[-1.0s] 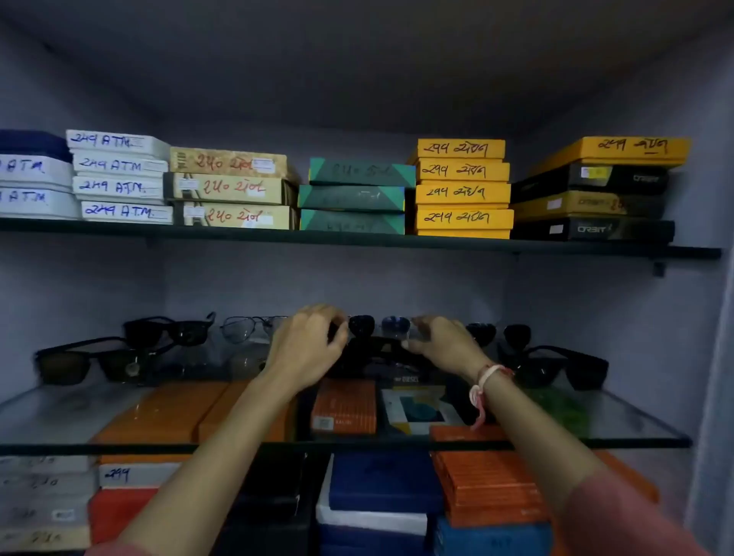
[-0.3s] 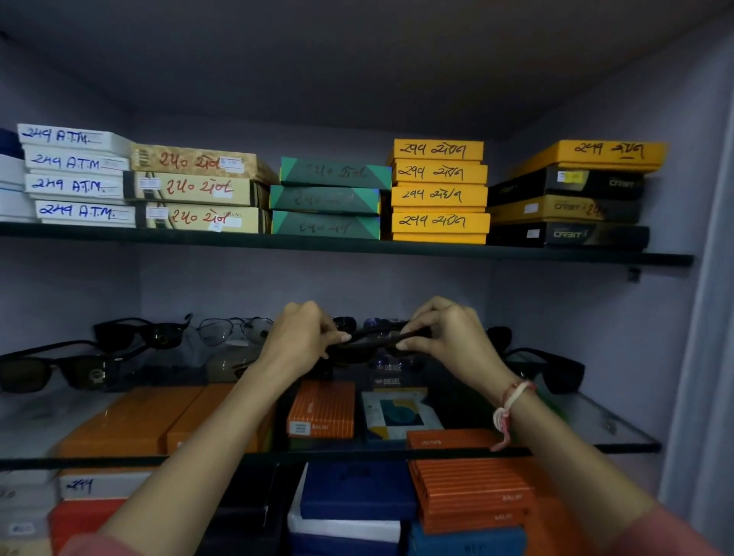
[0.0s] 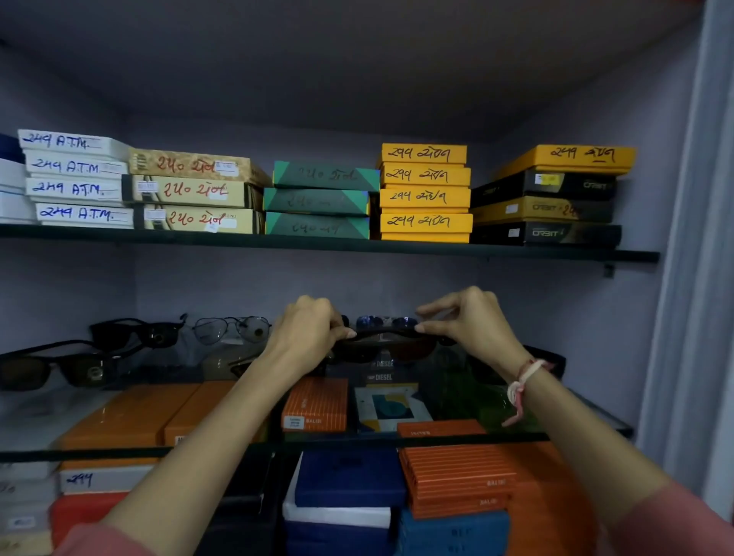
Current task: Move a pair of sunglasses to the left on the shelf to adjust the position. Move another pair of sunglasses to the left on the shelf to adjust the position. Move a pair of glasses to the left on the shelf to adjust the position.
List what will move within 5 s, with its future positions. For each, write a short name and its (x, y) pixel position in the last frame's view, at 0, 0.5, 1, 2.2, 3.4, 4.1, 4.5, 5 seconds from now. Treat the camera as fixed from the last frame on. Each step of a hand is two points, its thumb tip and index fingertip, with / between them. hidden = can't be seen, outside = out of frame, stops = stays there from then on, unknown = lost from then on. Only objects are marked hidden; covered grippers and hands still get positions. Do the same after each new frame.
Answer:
dark sunglasses with brownish lenses: (384, 346) (404, 352) (407, 366) hidden (402, 366) stops
black sunglasses with dark blue lenses: hidden hidden hidden (299, 345) (319, 362) (328, 369) stops
dark-framed glasses with brown tinted lenses: (244, 366) (244, 366) (244, 366) (244, 366) (244, 366) (238, 366) (243, 335) (241, 345)
left hand: (354, 328)/(340, 329) (363, 328)/(353, 336) (369, 343)/(363, 353) (250, 322)/(256, 314) (259, 334)/(245, 347) (243, 344)/(220, 341) (206, 329)/(202, 331) (178, 333)/(177, 307)
right hand: (417, 327)/(419, 312) (442, 328)/(449, 329) (443, 347)/(461, 344) (292, 322)/(303, 342) (348, 335)/(360, 338) (351, 336)/(363, 333) (285, 309)/(287, 309) (224, 317)/(235, 314)

